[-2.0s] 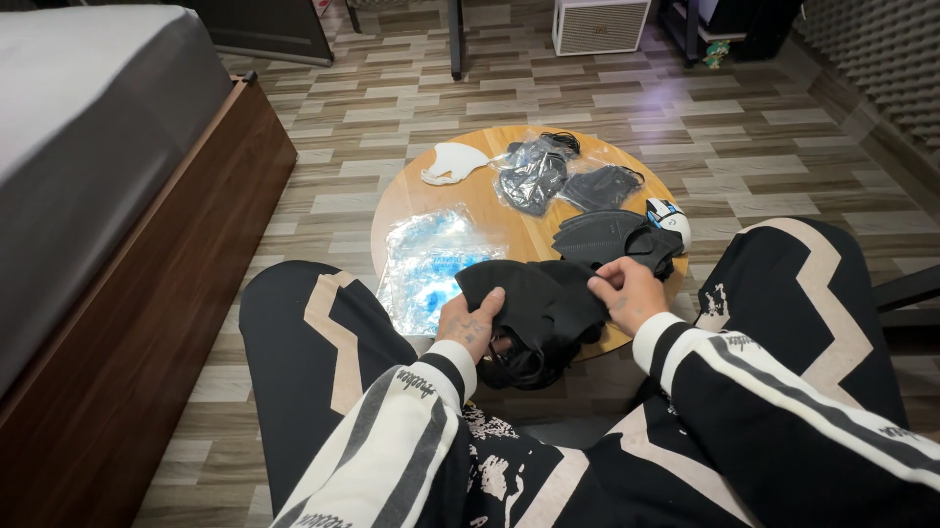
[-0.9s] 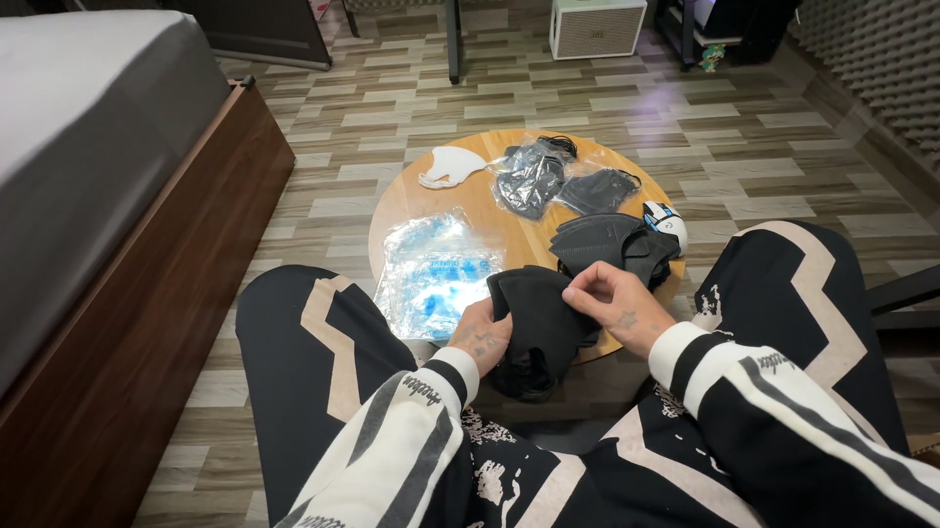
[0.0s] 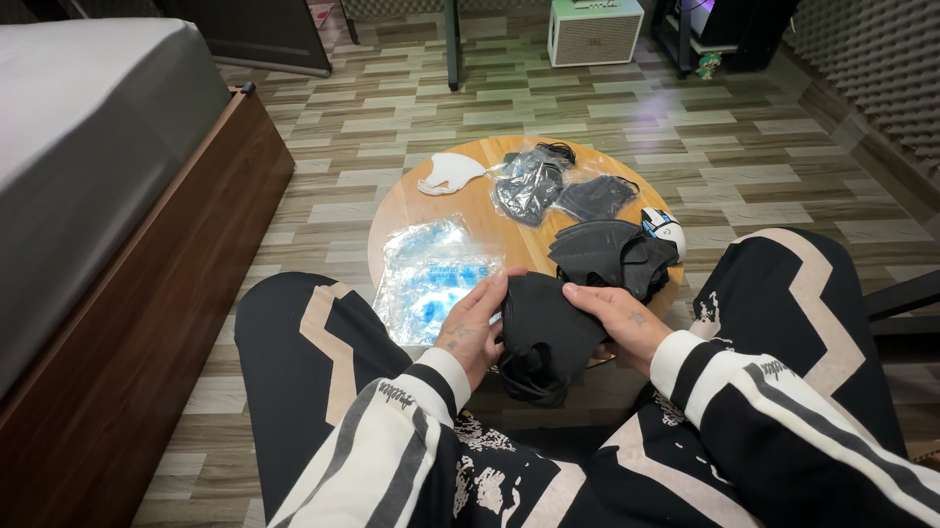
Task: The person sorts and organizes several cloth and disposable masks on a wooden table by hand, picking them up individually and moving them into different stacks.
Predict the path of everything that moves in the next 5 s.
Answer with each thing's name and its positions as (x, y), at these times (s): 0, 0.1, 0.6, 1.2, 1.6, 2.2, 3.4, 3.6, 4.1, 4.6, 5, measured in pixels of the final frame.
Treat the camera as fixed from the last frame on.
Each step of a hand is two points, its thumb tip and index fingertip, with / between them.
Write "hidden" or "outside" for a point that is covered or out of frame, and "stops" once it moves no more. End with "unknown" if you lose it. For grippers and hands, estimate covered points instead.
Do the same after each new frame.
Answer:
stack of black face masks: (546, 329) (547, 329) (546, 328) (518, 315) (521, 314) (511, 315) (540, 330) (544, 329) (548, 332) (536, 321) (518, 310)
left hand: (505, 271)/(522, 268) (506, 271)/(524, 269) (511, 268)/(527, 277) (496, 296)/(484, 306) (500, 299)/(492, 306) (490, 294)/(480, 306) (528, 267)/(523, 300) (542, 294)/(535, 306) (503, 280)/(522, 277) (531, 308)/(522, 317) (503, 297)/(492, 304)
right hand: (565, 290)/(548, 301) (564, 290)/(548, 300) (565, 286)/(555, 301) (569, 314)/(575, 306) (564, 332)/(585, 308) (604, 277)/(601, 275) (565, 302)/(573, 294) (559, 296)/(558, 295) (564, 289)/(550, 306) (573, 281)/(561, 295) (575, 318)/(584, 305)

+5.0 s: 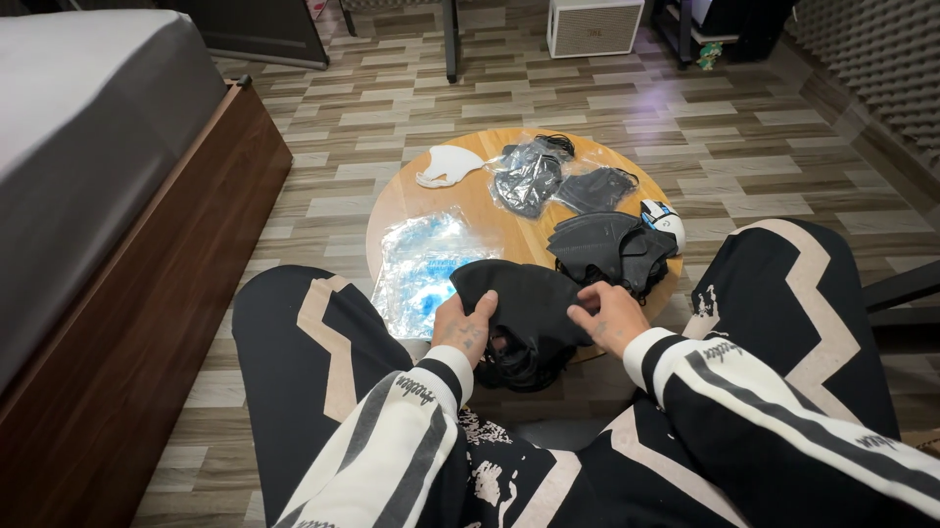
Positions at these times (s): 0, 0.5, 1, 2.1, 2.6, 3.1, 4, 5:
stack of black face masks: (517, 304) (510, 302) (512, 301) (540, 324) (544, 322) (546, 324) (515, 306) (515, 307)
left hand: (502, 290)/(491, 298) (483, 286)/(478, 295) (482, 287)/(477, 295) (537, 302)/(532, 311) (539, 291)/(530, 302) (502, 268)/(520, 267) (492, 292)/(478, 303) (482, 295)/(474, 307)
right hand: (575, 311)/(584, 299) (565, 327)/(584, 305) (567, 328)/(583, 311) (566, 294)/(572, 294) (559, 293)/(558, 285) (565, 286)/(547, 297) (561, 313)/(577, 294) (577, 300)/(578, 289)

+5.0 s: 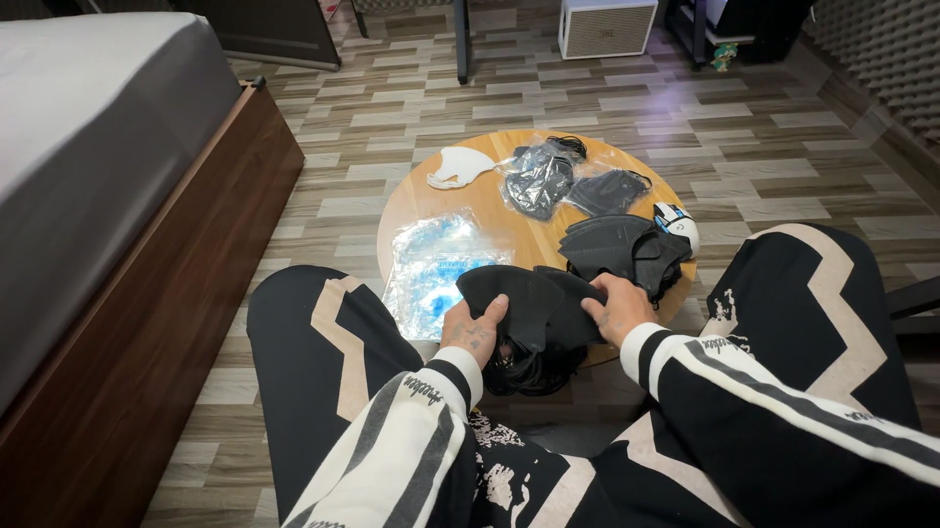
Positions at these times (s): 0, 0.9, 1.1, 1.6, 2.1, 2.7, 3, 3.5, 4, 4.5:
stack of black face masks: (523, 309) (538, 326) (548, 334) (559, 331) (559, 331) (549, 321) (519, 303) (520, 305) (508, 296) (542, 326)
left hand: (491, 297)/(482, 308) (518, 302)/(503, 312) (547, 318)/(539, 324) (563, 279)/(554, 310) (516, 272)/(535, 270) (555, 318)/(540, 326) (484, 294)/(473, 302) (495, 293)/(482, 302) (486, 288)/(475, 298) (531, 304)/(521, 312)
right hand: (586, 303)/(587, 292) (571, 319)/(560, 310) (577, 309)/(580, 301) (570, 299)/(571, 286) (572, 288)/(556, 295) (564, 286)/(555, 295) (585, 307)/(592, 298) (567, 338)/(594, 306) (623, 270)/(621, 265) (578, 311)/(576, 300)

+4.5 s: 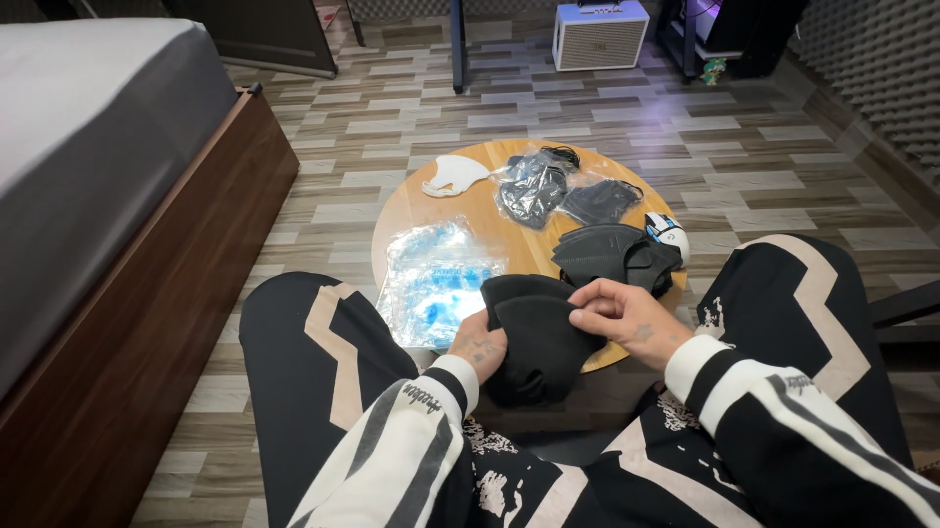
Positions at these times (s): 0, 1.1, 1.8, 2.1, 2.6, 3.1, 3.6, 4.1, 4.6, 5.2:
stack of black face masks: (538, 331) (551, 335) (565, 318) (568, 318) (568, 319) (582, 309) (588, 329) (632, 210) (614, 264) (572, 305)
clear plastic bag with blue print: (442, 302) (442, 302) (442, 302) (457, 301) (452, 295) (511, 263) (538, 288) (542, 308) (561, 322) (572, 324)
left hand: (527, 310)/(517, 318) (557, 281)/(528, 292) (474, 288)/(453, 295) (436, 307)/(402, 311) (410, 299)/(402, 296) (484, 266)/(459, 242) (503, 248)/(493, 253) (543, 270)/(537, 259) (572, 281)/(566, 262) (580, 279)/(574, 248)
right hand: (573, 317)/(571, 306) (568, 302)/(561, 305) (570, 292)/(575, 295) (573, 292)/(578, 295) (576, 292)/(580, 297) (580, 268)/(581, 280) (577, 297)/(577, 302) (628, 181)/(630, 185) (591, 248)/(591, 247) (586, 294)/(569, 293)

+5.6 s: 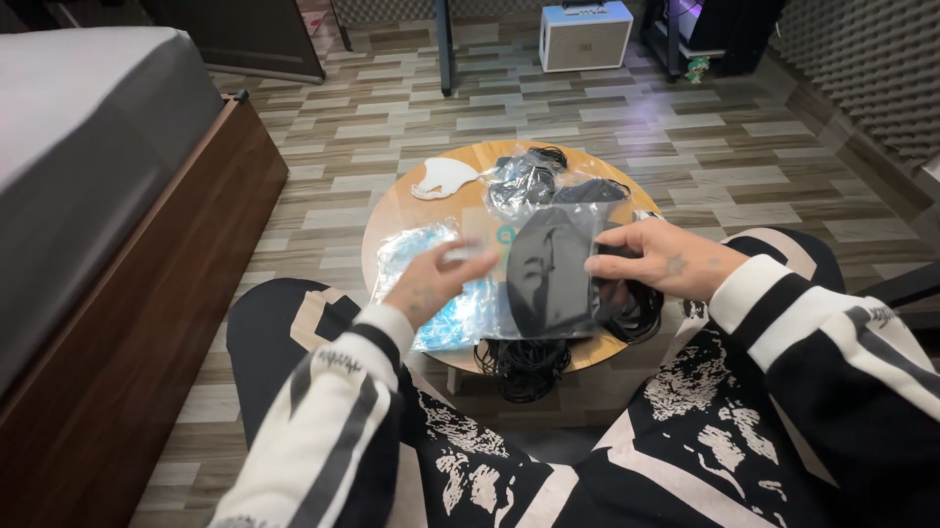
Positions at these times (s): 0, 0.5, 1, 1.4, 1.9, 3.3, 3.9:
stack of black face masks: (562, 274) (549, 276) (532, 268) (541, 241) (595, 242) hidden hidden
clear plastic bag with blue print: (540, 274) (548, 275) (529, 264) (541, 238) (591, 242) hidden hidden
left hand: (498, 253)/(474, 237) (540, 269)/(526, 259) (520, 253)/(497, 250) (543, 224)/(510, 234) (553, 255)/(556, 259) (460, 254)/(463, 257) (462, 261)/(464, 262)
right hand: (586, 272)/(584, 286) (565, 254)/(564, 272) (588, 265)/(584, 272) (574, 272)/(564, 279) (647, 239)/(644, 254) outside (899, 366)/(883, 342)

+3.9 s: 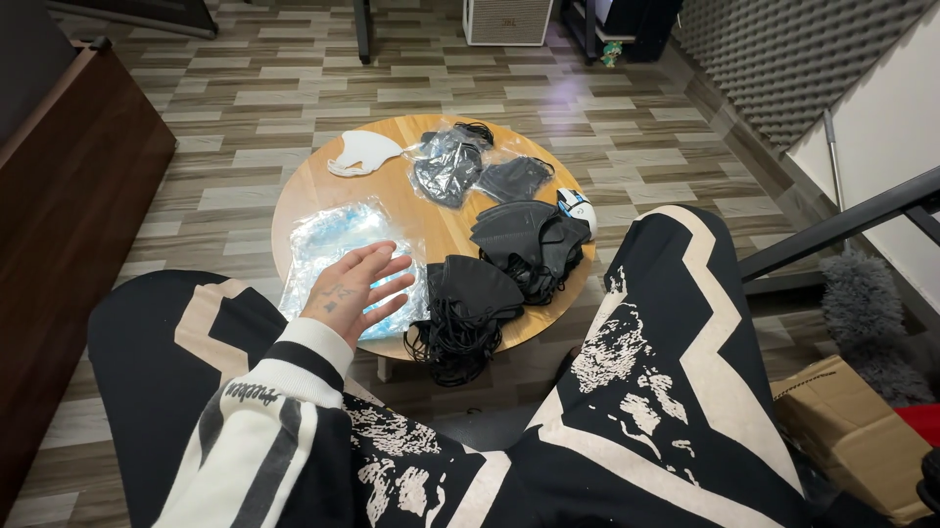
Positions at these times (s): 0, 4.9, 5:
thick stack of black face masks: hidden (770, 145) (673, 173)
left hand: (389, 245)/(392, 246) (405, 255)/(403, 261) (395, 238)/(405, 249)
right hand: (774, 323)/(762, 303) (803, 176)/(763, 174) (710, 187)/(682, 184)

